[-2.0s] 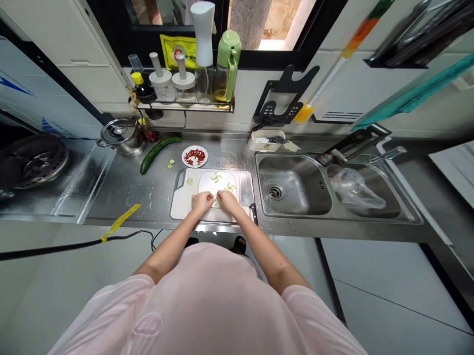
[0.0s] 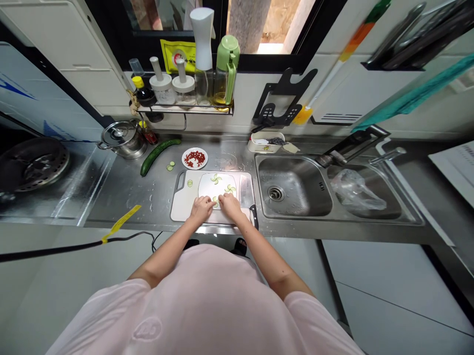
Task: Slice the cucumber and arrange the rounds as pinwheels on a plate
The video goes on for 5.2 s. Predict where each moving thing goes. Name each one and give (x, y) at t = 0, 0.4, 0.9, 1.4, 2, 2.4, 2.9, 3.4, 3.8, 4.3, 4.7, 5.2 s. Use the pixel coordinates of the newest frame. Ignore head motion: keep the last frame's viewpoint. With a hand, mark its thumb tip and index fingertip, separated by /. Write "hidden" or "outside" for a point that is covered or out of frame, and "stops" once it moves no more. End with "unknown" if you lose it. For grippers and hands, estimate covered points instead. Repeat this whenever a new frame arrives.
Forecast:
thin cucumber slice: (190, 182) (190, 182) (190, 182) (190, 182) (190, 182) (189, 183) (189, 184) (192, 177) (200, 176) (206, 180) (208, 182) (206, 185)
left hand: (211, 206)/(216, 205) (211, 206)/(216, 205) (212, 206)/(216, 205) (211, 204)/(215, 203) (189, 187)/(187, 185) (190, 185)/(187, 185) (189, 185)/(189, 185) (194, 177)/(191, 178) (200, 177)/(197, 176) (208, 182)/(204, 179) (200, 179)/(202, 185) (204, 180)/(208, 190)
right hand: (221, 201)/(220, 202) (220, 200)/(220, 201) (219, 201)/(219, 203) (221, 201)/(220, 199) (228, 199)/(225, 199) (229, 201)/(226, 202) (233, 202)/(230, 202) (234, 202)/(231, 201) (227, 193)/(225, 192) (211, 181)/(209, 182) (213, 179)/(213, 183) (210, 184)/(208, 187)

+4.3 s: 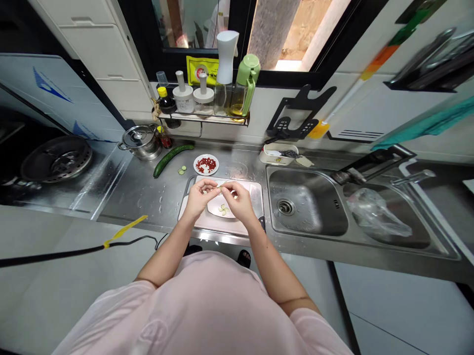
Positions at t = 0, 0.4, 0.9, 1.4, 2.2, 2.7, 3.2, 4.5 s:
left hand: (221, 190)/(216, 186) (212, 186)/(213, 191) (216, 187)/(219, 197) (218, 192)/(216, 193) (218, 192)/(216, 191) stops
right hand: (223, 189)/(221, 189) (225, 187)/(224, 191) (223, 191)/(220, 194) (222, 192)/(221, 196) (221, 193)/(221, 196) (220, 193)/(218, 196) (218, 195)/(218, 197) (217, 197)/(215, 196)

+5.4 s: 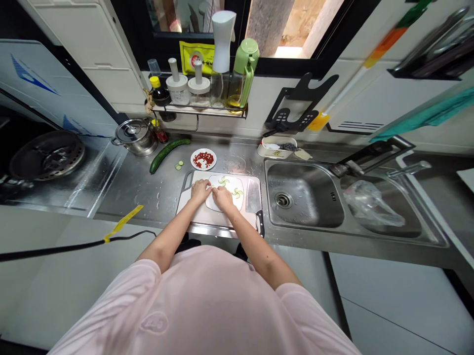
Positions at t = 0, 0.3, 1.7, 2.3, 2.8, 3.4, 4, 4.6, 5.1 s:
thin cucumber slice: hidden hidden (197, 183) (197, 183) (203, 183) (217, 183) stops
left hand: (211, 188)/(210, 186) (211, 188)/(210, 186) (195, 185)/(193, 182) (197, 184)/(196, 182) unknown
right hand: (214, 192)/(213, 192) (215, 191)/(214, 190) (247, 205)/(244, 202) (247, 208)/(244, 205) (246, 206)/(243, 202) (225, 182)/(222, 179) (223, 180)/(223, 183) (221, 184)/(221, 188) (220, 185)/(221, 188)

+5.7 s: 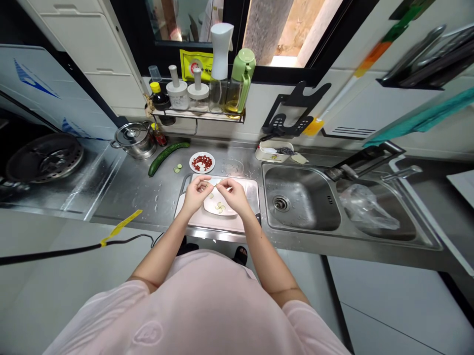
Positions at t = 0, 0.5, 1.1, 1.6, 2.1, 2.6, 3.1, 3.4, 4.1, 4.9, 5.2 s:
left hand: (214, 187)/(210, 179) (208, 191)/(209, 188) (208, 192)/(209, 192) (208, 193)/(210, 192) (209, 196)/(211, 196) (209, 196)/(211, 196) (207, 195)/(211, 194) (208, 195)/(211, 195) (201, 189)/(206, 185) (203, 193)/(205, 190) (209, 193)/(211, 191)
right hand: (219, 185)/(218, 188) (216, 189)/(215, 191) (215, 191)/(215, 192) (215, 191)/(215, 191) (217, 190)/(216, 190) (218, 192)/(217, 192) (223, 187)/(221, 187) (233, 183)/(231, 183) (254, 189)/(253, 188) (266, 202)/(265, 200) (264, 203)/(264, 201)

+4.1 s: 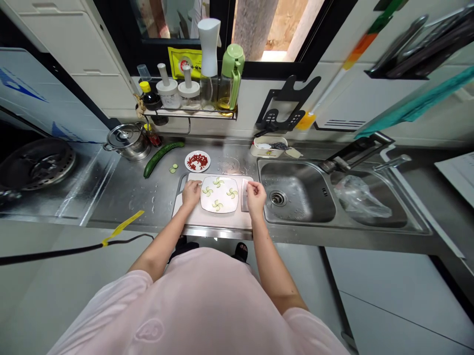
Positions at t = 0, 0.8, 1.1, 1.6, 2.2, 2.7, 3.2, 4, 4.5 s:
small red chili piece: hidden hidden hidden hidden hidden hidden hidden (206, 164) (221, 178)
left hand: (197, 188)/(202, 183) (200, 192)/(201, 189) (206, 191)/(207, 190) (196, 184)/(197, 183) (193, 166)/(193, 165) (199, 161)/(197, 162) (197, 160)/(197, 163) (208, 162)/(206, 159) (221, 180)/(220, 177)
right hand: (250, 185)/(249, 184) (262, 197)/(261, 196) (260, 199)/(260, 197) (247, 205)/(246, 203) (238, 206)/(238, 203) (242, 205)/(241, 204) (242, 204)/(242, 202) (234, 185)/(233, 183) (223, 182)/(222, 183)

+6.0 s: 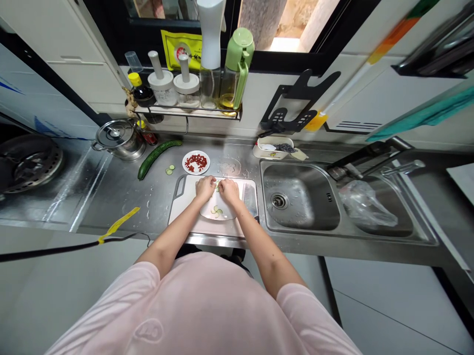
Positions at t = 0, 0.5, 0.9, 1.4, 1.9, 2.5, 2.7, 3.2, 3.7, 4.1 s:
left hand: (214, 184)/(216, 181) (216, 184)/(216, 182) (216, 185)/(216, 182) (217, 184)/(216, 182) (217, 184)/(216, 182) (210, 182)/(210, 180) (205, 185)/(204, 182) (196, 174)/(195, 171) (202, 168)/(202, 169) (202, 167)/(201, 167)
right hand: (220, 186)/(220, 187) (220, 185)/(220, 187) (221, 185)/(220, 186) (221, 185)/(221, 186) (221, 185)/(221, 185) (229, 183)/(227, 184) (235, 188)/(234, 189) (238, 206)/(238, 206) (238, 210)/(237, 210) (239, 210)/(238, 211)

